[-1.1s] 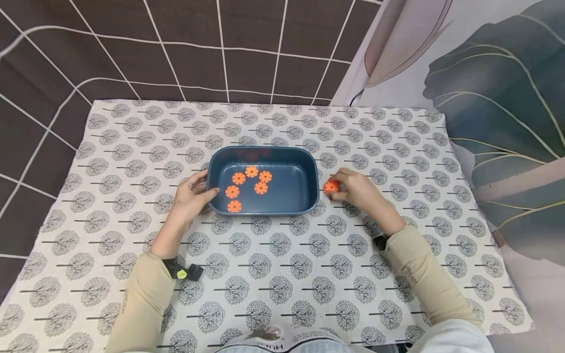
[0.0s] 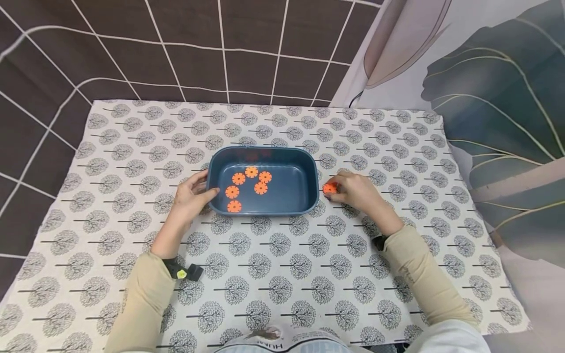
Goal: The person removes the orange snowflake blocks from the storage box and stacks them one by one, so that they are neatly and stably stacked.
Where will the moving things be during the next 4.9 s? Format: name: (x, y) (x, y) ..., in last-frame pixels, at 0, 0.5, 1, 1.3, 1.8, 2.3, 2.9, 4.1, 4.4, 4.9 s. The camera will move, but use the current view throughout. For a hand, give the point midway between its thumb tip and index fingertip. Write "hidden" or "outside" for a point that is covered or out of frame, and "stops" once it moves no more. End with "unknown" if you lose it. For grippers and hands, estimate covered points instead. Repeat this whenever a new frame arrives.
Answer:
right hand: (331, 190) (330, 188) (330, 180) (328, 172) (314, 163) (297, 168) (277, 177) (258, 190) stops

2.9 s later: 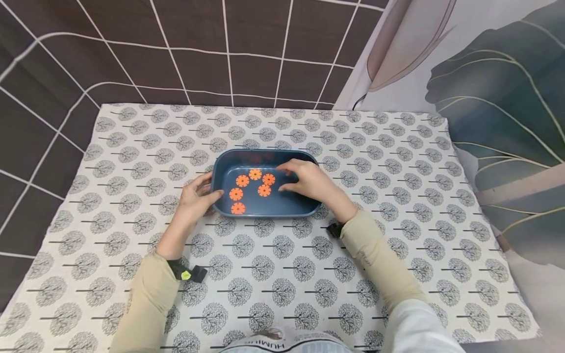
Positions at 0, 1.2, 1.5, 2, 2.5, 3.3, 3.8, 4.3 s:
right hand: (281, 179) (262, 192) (261, 193) (262, 194) (264, 194) (264, 195) (262, 191) (269, 186)

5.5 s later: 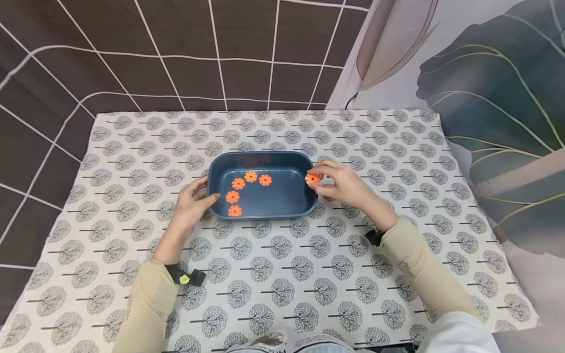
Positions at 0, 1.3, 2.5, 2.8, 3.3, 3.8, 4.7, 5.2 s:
orange snowflake block: (313, 178) (330, 188) stops
right hand: (314, 181) (332, 189) (330, 191) (330, 192) (330, 192) (330, 190) (326, 168) (304, 168)

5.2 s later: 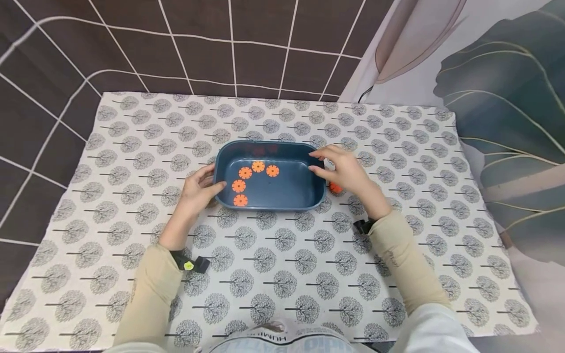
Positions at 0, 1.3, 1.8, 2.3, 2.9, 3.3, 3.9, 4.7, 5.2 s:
orange snowflake block: (273, 171) (273, 171) (273, 171) (273, 172) (274, 173) (273, 174) (279, 169) (310, 167) (330, 170)
right hand: (315, 162) (273, 169) (271, 171) (271, 172) (272, 173) (270, 174) (276, 170) (310, 168) (330, 171)

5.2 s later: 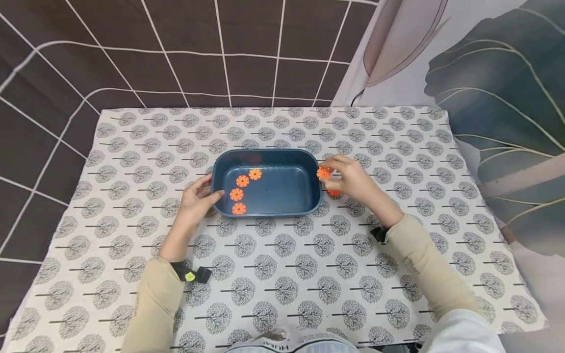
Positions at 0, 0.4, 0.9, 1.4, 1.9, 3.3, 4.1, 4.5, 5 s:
orange snowflake block: (324, 174) (334, 180) (335, 185) stops
right hand: (324, 174) (335, 180) (337, 186) (335, 189) (336, 189) (335, 182) (300, 188) (265, 192) (243, 195)

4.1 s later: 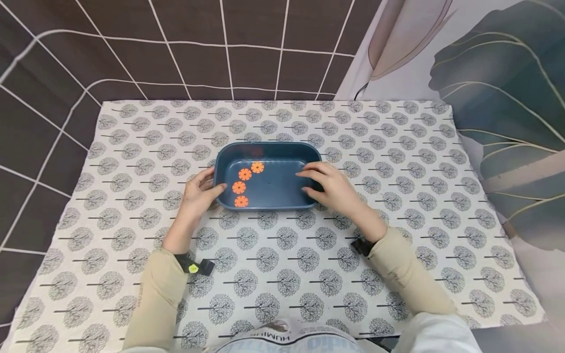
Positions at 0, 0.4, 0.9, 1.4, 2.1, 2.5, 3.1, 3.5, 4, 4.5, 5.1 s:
right hand: (303, 182) (268, 185) (246, 189) (237, 198) (239, 203) (240, 202) (240, 204) (240, 205) (241, 203) (241, 202) (244, 195)

